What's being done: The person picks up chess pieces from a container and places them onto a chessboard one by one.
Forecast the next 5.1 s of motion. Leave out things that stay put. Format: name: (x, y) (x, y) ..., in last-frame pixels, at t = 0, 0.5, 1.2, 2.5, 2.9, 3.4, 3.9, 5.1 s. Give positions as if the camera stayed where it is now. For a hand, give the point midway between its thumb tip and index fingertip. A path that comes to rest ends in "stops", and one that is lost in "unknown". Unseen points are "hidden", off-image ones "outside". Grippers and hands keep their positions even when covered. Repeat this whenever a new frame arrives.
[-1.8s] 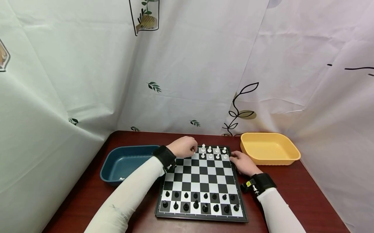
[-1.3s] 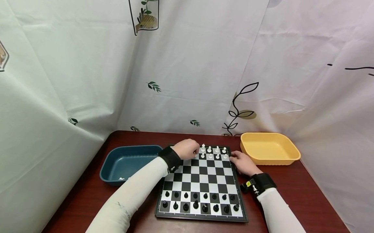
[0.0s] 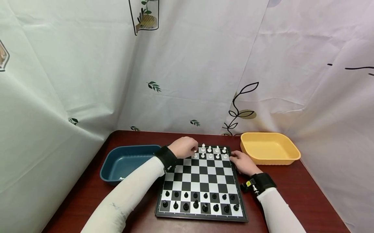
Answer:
left hand: (195, 152) (184, 146) (159, 149) (123, 174) (122, 178) (124, 178) (122, 180) (124, 177)

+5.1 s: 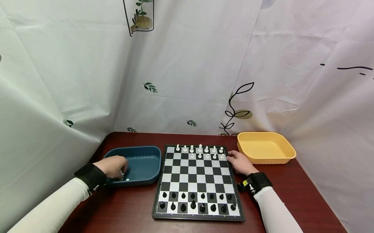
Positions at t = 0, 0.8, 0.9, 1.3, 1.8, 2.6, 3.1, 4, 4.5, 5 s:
white pawn: (122, 172) (124, 168) (124, 166) (128, 162) (140, 154) (169, 146) (184, 148) (185, 154) stops
left hand: (121, 179) (122, 172) (124, 172) (129, 166) (140, 156) (170, 148) (184, 149) (187, 154) stops

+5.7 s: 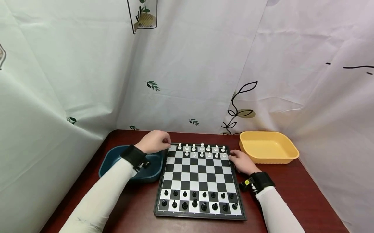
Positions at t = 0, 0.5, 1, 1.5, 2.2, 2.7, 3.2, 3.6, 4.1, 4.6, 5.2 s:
white pawn: (124, 167) (124, 167) (124, 167) hidden hidden hidden hidden (133, 157) (149, 146) (166, 145) (176, 148)
left hand: (171, 147) (150, 156) (134, 167) (123, 174) (118, 174) (118, 173) (120, 168) (131, 160) (149, 149) (167, 147) (179, 149)

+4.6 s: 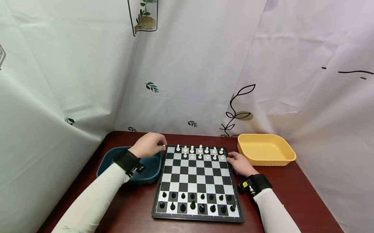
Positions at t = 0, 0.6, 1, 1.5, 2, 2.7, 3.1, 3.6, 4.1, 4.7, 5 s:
white pawn: (165, 146) (176, 149) (178, 151) (178, 155) hidden hidden hidden (178, 156) stops
left hand: (165, 148) (177, 150) (180, 151) (180, 154) (179, 154) (179, 155) (179, 155) (180, 151) (164, 145) (142, 155) (136, 163)

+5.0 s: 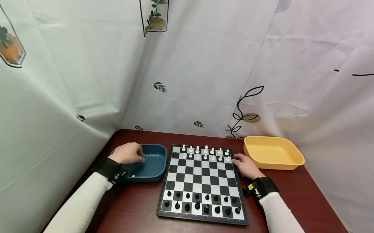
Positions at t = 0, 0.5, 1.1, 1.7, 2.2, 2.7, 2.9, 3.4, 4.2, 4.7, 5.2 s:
white pawn: hidden hidden hidden hidden hidden hidden hidden (139, 155) (165, 146) (175, 149) (176, 152)
left hand: (142, 161) (130, 170) (122, 174) (120, 173) (121, 171) (124, 167) (126, 167) (137, 159) (166, 148) (176, 149) (178, 152)

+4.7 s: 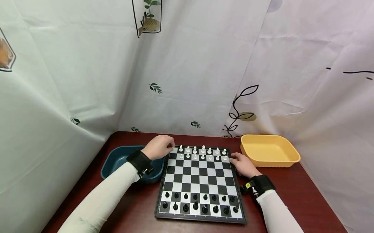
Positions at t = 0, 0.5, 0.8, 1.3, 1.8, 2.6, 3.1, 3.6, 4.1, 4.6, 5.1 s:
left hand: (174, 149) (175, 153) (175, 154) (173, 155) (175, 153) (160, 157) (152, 163) (144, 167) (133, 177) (132, 177) (134, 180)

